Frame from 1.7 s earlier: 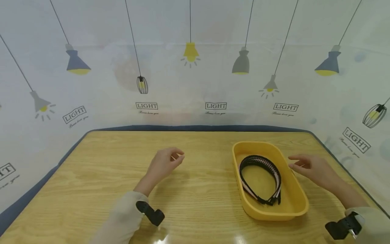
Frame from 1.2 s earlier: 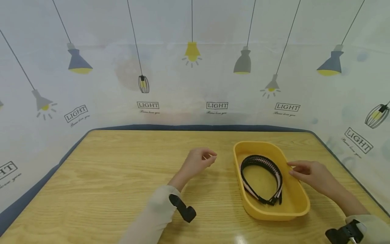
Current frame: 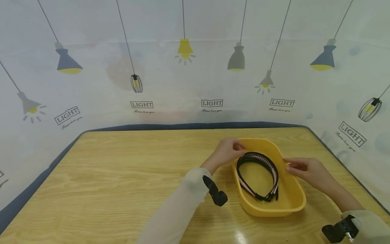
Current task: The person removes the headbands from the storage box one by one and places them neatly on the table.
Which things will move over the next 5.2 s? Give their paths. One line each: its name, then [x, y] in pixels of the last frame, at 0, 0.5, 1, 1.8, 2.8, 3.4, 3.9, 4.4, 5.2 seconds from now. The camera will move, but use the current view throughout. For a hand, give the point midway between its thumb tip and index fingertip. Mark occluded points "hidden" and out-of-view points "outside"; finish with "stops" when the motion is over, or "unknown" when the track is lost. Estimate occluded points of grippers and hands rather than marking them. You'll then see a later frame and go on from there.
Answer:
black toothed headband: [257, 174] [257, 174] [257, 174] [257, 174] [255, 163] [242, 153] [222, 152] [202, 153] [174, 165]
left hand: [243, 149] [244, 147] [250, 147] [250, 151] [245, 143] [233, 132] [216, 132] [197, 135] [171, 146]

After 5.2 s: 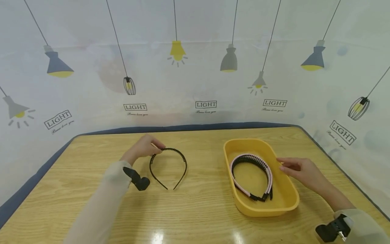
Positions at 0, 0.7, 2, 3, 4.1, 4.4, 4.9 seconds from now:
black toothed headband: [168, 167] [146, 170] [130, 171] stops
left hand: [165, 148] [146, 151] [133, 155] [146, 142] [201, 150] [213, 152] [225, 152]

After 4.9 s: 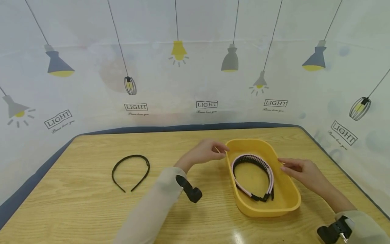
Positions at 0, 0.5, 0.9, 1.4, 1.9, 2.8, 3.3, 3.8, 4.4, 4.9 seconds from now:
pink headband with black tips: [253, 176] [253, 176] [253, 176] [253, 176] [253, 176] [253, 176] [253, 176] [254, 175] [253, 174] [251, 163]
left hand: [227, 152] [234, 151] [239, 151] [247, 152] [249, 152] [248, 152] [246, 153] [246, 153] [245, 151] [242, 142]

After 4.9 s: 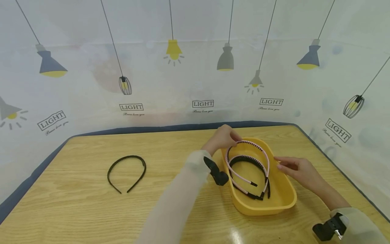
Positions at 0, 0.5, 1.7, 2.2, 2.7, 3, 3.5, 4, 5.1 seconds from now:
pink headband with black tips: [247, 162] [235, 155] [186, 155] [171, 161] [166, 167] stops
left hand: [238, 141] [226, 135] [182, 137] [169, 143] [164, 149] [163, 149] [164, 150] [165, 150] [203, 139]

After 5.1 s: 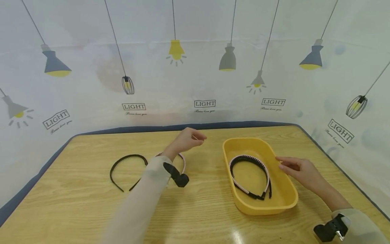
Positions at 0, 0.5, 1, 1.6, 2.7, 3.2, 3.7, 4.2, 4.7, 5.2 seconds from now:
pink headband with black tips: [249, 176] [249, 176] [249, 176] [249, 176] [249, 176] [249, 176] [249, 176] [250, 175] [250, 168] [245, 157]
left hand: [205, 139] [227, 142] [232, 142] [239, 144] [245, 152] [242, 153] [242, 152] [244, 153] [244, 147] [239, 136]

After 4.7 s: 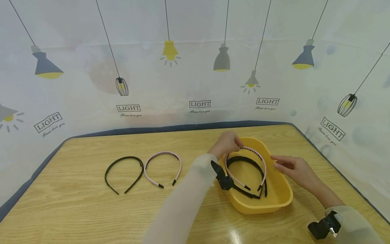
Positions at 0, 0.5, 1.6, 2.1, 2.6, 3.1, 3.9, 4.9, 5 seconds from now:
pink headband with black tips: [246, 167] [240, 157] [201, 147] [195, 155] [197, 161] [199, 165] [201, 167] stops
left hand: [239, 147] [234, 135] [198, 128] [192, 136] [194, 142] [197, 145] [199, 149] [206, 140] [209, 138]

